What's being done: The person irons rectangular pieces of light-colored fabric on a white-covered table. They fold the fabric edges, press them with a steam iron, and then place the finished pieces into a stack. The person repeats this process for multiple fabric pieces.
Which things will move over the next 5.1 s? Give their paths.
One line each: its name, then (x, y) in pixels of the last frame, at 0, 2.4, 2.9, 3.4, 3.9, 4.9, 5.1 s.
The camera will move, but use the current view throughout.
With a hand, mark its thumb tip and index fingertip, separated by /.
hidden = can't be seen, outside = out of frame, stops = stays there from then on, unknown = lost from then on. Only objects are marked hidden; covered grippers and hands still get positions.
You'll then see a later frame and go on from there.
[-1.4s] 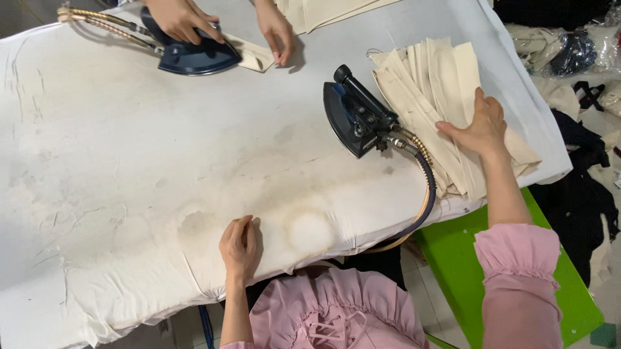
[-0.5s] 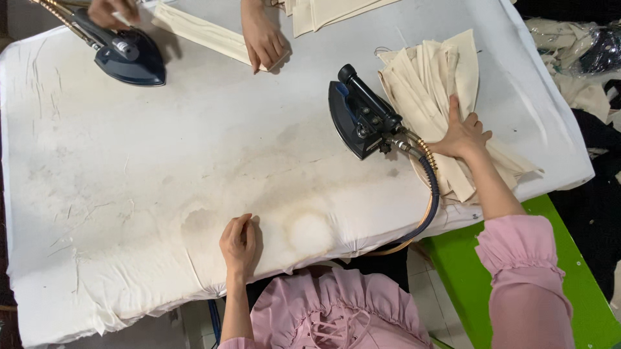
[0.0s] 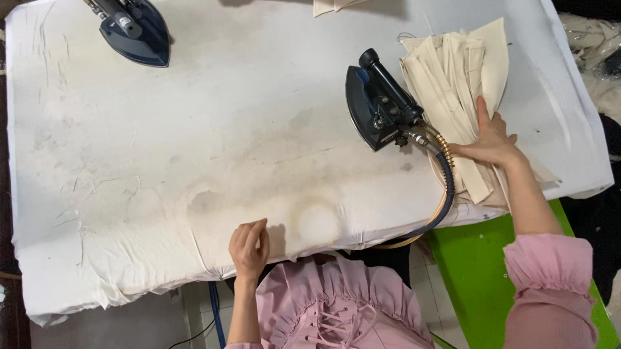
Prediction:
bundle of cream fabric strips: (461, 109) hidden hidden hidden outside (225, 32) (225, 32)
left hand: (260, 225)/(266, 222) (248, 235)/(252, 230) (232, 229)/(234, 224) (231, 229)/(235, 224) (232, 230)/(237, 226) stops

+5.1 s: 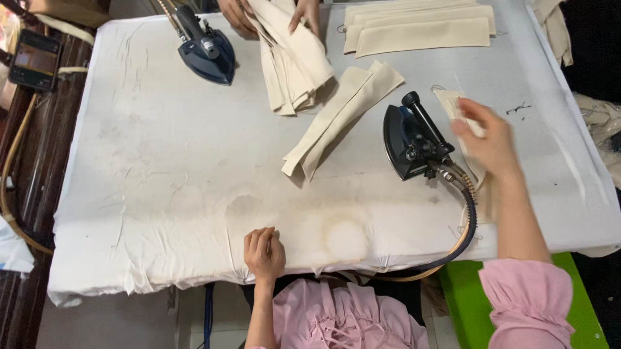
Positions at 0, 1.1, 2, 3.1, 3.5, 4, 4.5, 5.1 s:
cream fabric strip: hidden (292, 197) (312, 185) (326, 217) (337, 232) (341, 226) (323, 221) (331, 218)
cream fabric strip: (335, 116) (258, 190) (263, 188) (265, 187) (265, 187) (265, 187) (265, 183) (266, 191)
cream fabric strip: (357, 105) (289, 188) (302, 168) (292, 179) stops
cream fabric strip: (474, 150) (476, 147) (473, 145) (463, 158) (448, 172) stops
left hand: (271, 231)/(274, 229) (227, 231)/(229, 224) (301, 179)/(296, 166) (352, 198)/(357, 199) (328, 230)/(333, 224) (263, 248)/(257, 249) (250, 206)/(235, 195) (274, 181)/(272, 174)
right hand: (452, 127)/(459, 103) (486, 199)/(498, 184) (484, 196)/(496, 184) (486, 209)/(497, 196) (399, 232)/(398, 225) (406, 199)/(406, 189) (349, 215)/(353, 190) (349, 215)/(355, 188)

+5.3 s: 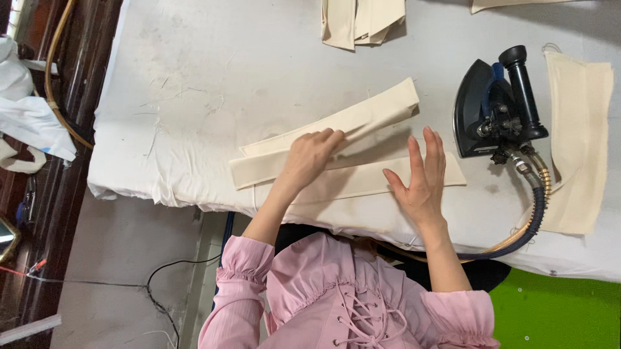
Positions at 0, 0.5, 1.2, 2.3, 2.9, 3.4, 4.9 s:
cream fabric strip: (325, 143) (347, 191) (308, 211) (308, 211) (308, 211) (308, 211) hidden
cream fabric strip: (330, 122) (330, 122) (330, 129) (368, 146) (346, 186) (404, 227) (364, 175)
cream fabric strip: (579, 143) (579, 143) (579, 143) (579, 143) (579, 143) (579, 143) (603, 166)
left hand: (335, 147)/(341, 140) (295, 183)/(290, 182) (303, 162)/(289, 145) (285, 163)/(294, 161) (322, 199)/(341, 185) (368, 201)/(377, 199) (305, 173)/(303, 154)
right hand: (384, 170)/(411, 135) (447, 182)/(448, 178) (422, 169)/(428, 150) (421, 135)/(418, 135) (374, 259)/(375, 182) (440, 284)/(429, 253) (595, 180)/(591, 188)

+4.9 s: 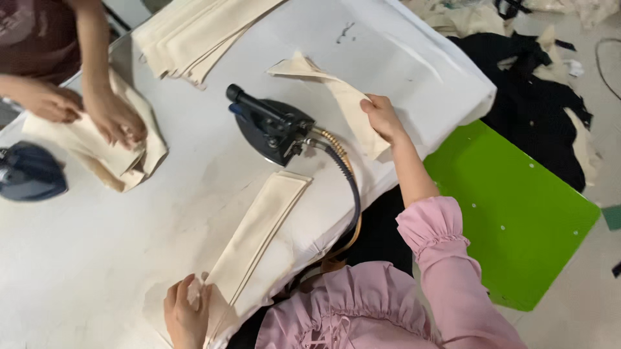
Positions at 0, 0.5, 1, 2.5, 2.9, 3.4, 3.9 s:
cream fabric strip: (347, 102) (279, 243) (261, 288) (246, 243) (192, 213) (181, 145) (187, 159)
right hand: (364, 105)/(367, 112) (296, 251)/(283, 249) (302, 277)/(283, 269) (279, 206)/(269, 187) (230, 190)/(230, 183) (216, 156)/(224, 146) (212, 167)/(221, 159)

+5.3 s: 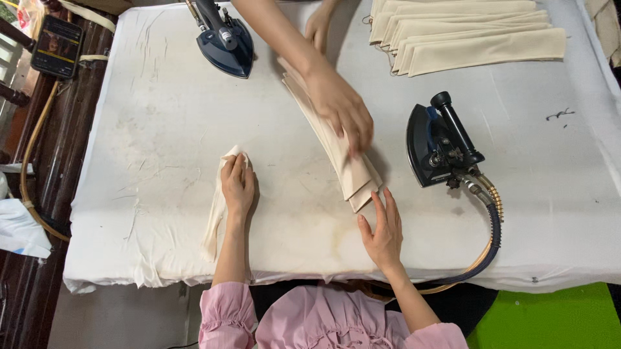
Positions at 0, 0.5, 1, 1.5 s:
small off-white cloth band: (221, 199) (261, 167) stops
left hand: (249, 170)/(241, 155) (265, 95)/(260, 85) (282, 91)/(280, 78) (295, 133)/(273, 110)
right hand: (360, 217)/(373, 194) (375, 215)/(403, 195) (374, 217)/(398, 196) (375, 219)/(397, 199)

